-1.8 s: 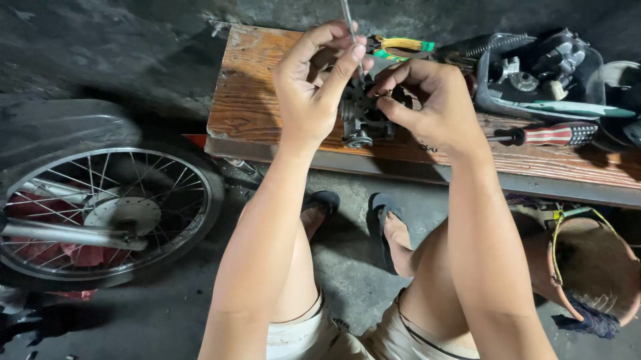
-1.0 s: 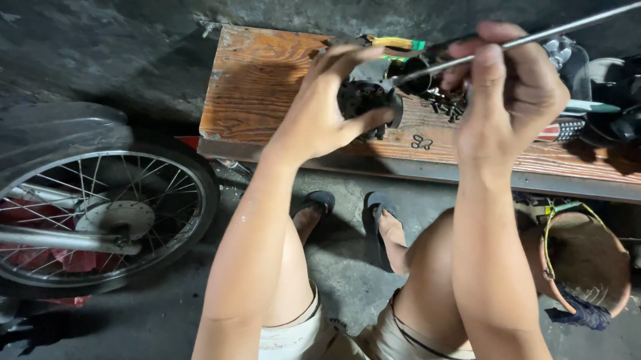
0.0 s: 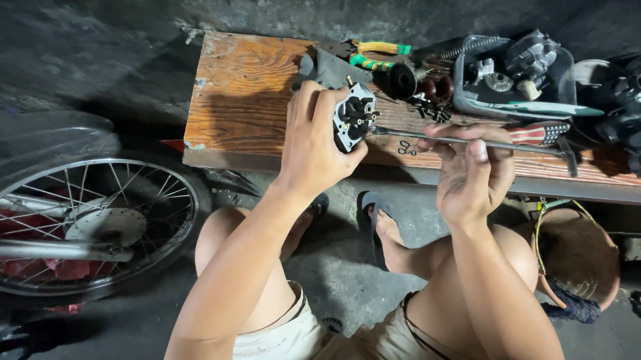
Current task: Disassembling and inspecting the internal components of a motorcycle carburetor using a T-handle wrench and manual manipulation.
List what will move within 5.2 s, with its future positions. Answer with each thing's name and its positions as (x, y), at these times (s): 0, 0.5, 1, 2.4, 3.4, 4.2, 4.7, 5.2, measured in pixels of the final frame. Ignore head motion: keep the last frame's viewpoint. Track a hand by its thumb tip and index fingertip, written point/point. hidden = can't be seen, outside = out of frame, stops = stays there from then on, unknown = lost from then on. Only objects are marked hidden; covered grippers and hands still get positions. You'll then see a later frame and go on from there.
steel T-handle wrench: (481, 143) (477, 143) (486, 142) (440, 151) (423, 185) (413, 170) (421, 168) (423, 177)
open metal carburetor body: (351, 116) (353, 117) (357, 118) (322, 141) (321, 144) (327, 140) stops
left hand: (354, 142)/(344, 96) (356, 141)/(351, 98) (359, 141)/(358, 96) (315, 167)/(327, 118) (337, 156)/(339, 122) (338, 152)/(345, 116) stops
right hand: (483, 144)/(465, 135) (481, 145)/(464, 135) (488, 145)/(463, 134) (479, 167)/(457, 153) (435, 193)/(428, 190) (441, 179)/(437, 174) (446, 174)/(443, 173) (441, 192)/(436, 183)

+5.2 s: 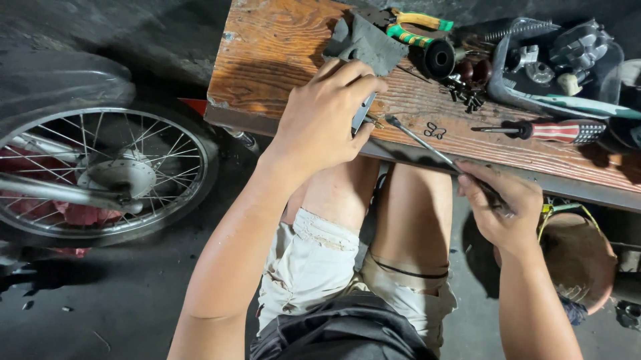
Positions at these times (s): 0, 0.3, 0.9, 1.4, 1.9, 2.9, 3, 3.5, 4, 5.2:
steel T-handle wrench: (448, 161) (436, 157) (439, 153) (443, 158) (440, 169) (443, 171) (443, 172) (442, 174) (442, 175) (450, 164)
left hand: (369, 124)/(378, 90) (367, 123)/(380, 88) (369, 126)/(378, 90) (369, 126)/(377, 91) (376, 131)/(380, 91) (372, 128)/(379, 91) (370, 128)/(379, 93) (369, 128)/(376, 95) (369, 129)/(377, 95) (377, 125)/(379, 125)
right hand: (465, 178)/(461, 168) (462, 169)/(461, 165) (459, 163)/(454, 163) (466, 174)/(453, 160) (460, 182)/(446, 168) (461, 184)/(453, 176) (461, 186)/(451, 175) (463, 185)/(453, 176) (462, 185)/(450, 176) (485, 156)/(477, 145)

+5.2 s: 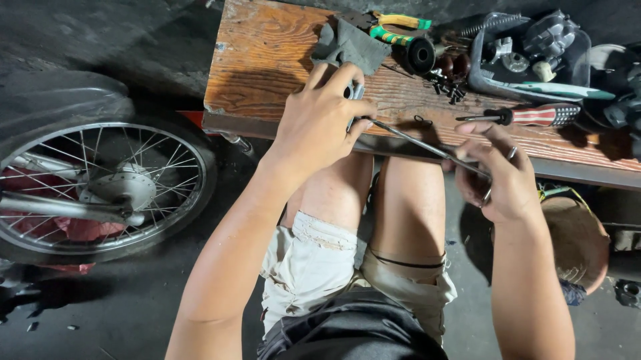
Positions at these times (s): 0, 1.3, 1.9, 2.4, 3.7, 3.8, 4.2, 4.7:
steel T-handle wrench: (438, 152) (442, 140) (441, 148) (446, 147) (447, 144) (449, 142) stops
left hand: (366, 120)/(368, 120) (353, 124)/(369, 89) (362, 121)/(358, 113) (362, 119)/(358, 112) (363, 120)/(363, 115) stops
right hand: (469, 142)/(461, 132) (476, 151)/(466, 140) (469, 159)/(462, 151) (470, 149)/(456, 155) (466, 151)/(461, 145) (469, 148)/(464, 145) (467, 140)/(458, 144) (470, 144)/(467, 137)

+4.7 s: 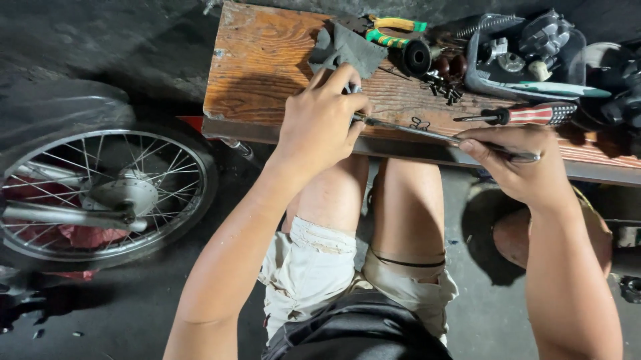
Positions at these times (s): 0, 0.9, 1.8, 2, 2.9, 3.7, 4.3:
steel T-handle wrench: (448, 139) (444, 132) (465, 139) (449, 127) (448, 114) (449, 111) (472, 80)
open metal carburetor body: (350, 105) (352, 104) (345, 109) (342, 112) (360, 125) (374, 86) (377, 91)
left hand: (359, 123)/(360, 118) (361, 121)/(364, 117) (352, 125)/(362, 117) (355, 123)/(354, 109) (374, 134)/(362, 103) (391, 110)/(373, 55) (393, 108)/(381, 61)
right hand: (468, 145)/(465, 137) (463, 145)/(461, 143) (482, 132)/(471, 130) (473, 124)/(462, 124) (456, 102)/(443, 105) (451, 108)/(442, 99) (462, 87)/(458, 82)

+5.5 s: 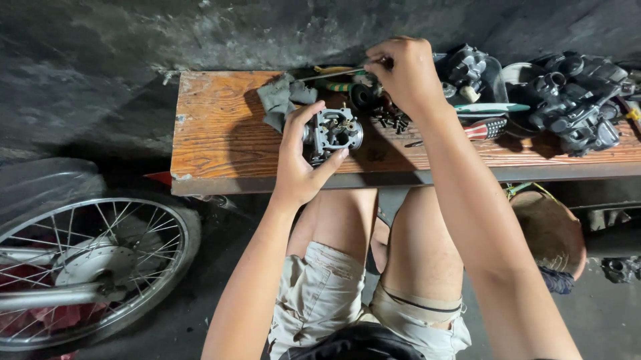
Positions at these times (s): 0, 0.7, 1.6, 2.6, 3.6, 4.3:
steel T-handle wrench: (346, 72) (346, 68) (318, 97) stops
black diaphragm slide with needle: (363, 96) (363, 96) (384, 83) (374, 92) (397, 100) (401, 102)
grey rag: (283, 98) (283, 98) (272, 91) (251, 75) (386, 98) (382, 103)
left hand: (343, 148)/(322, 104) (336, 140)/(320, 108) (282, 106)/(271, 82) (219, 43)/(220, 33) (389, 101)/(399, 78) (401, 48)/(365, 84)
right hand: (366, 64)/(368, 54) (381, 64)/(378, 34) (395, 78)/(396, 73) (389, 86)/(387, 86) (409, 95)/(406, 87) (418, 95)/(416, 88)

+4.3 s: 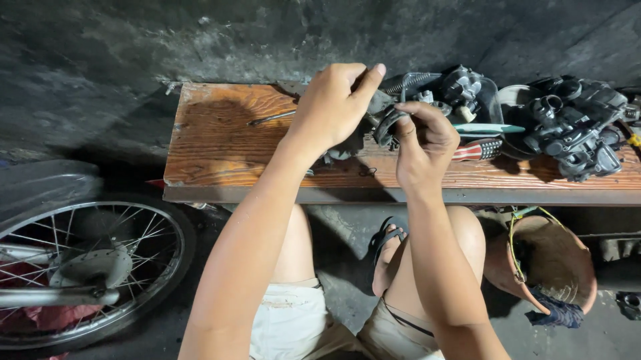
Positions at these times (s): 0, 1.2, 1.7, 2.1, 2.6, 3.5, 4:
black diaphragm slide with needle: (386, 120) (434, 98) (387, 116) (376, 129) (375, 129) (382, 111) (383, 120)
grey rag: (361, 120) (372, 90) (393, 120) (391, 118) (391, 121) (395, 113) (397, 126)
left hand: (384, 68)/(349, 101) (372, 73)/(370, 64) (385, 86)/(400, 97) (375, 96)/(405, 99) (358, 89)/(399, 87) (368, 108)/(356, 108) (373, 121)/(366, 138)
right hand: (402, 113)/(401, 106) (442, 101)/(453, 95) (383, 132)/(414, 76) (377, 132)/(397, 123) (401, 127)/(392, 106) (394, 126)/(410, 81) (389, 127)/(413, 107)

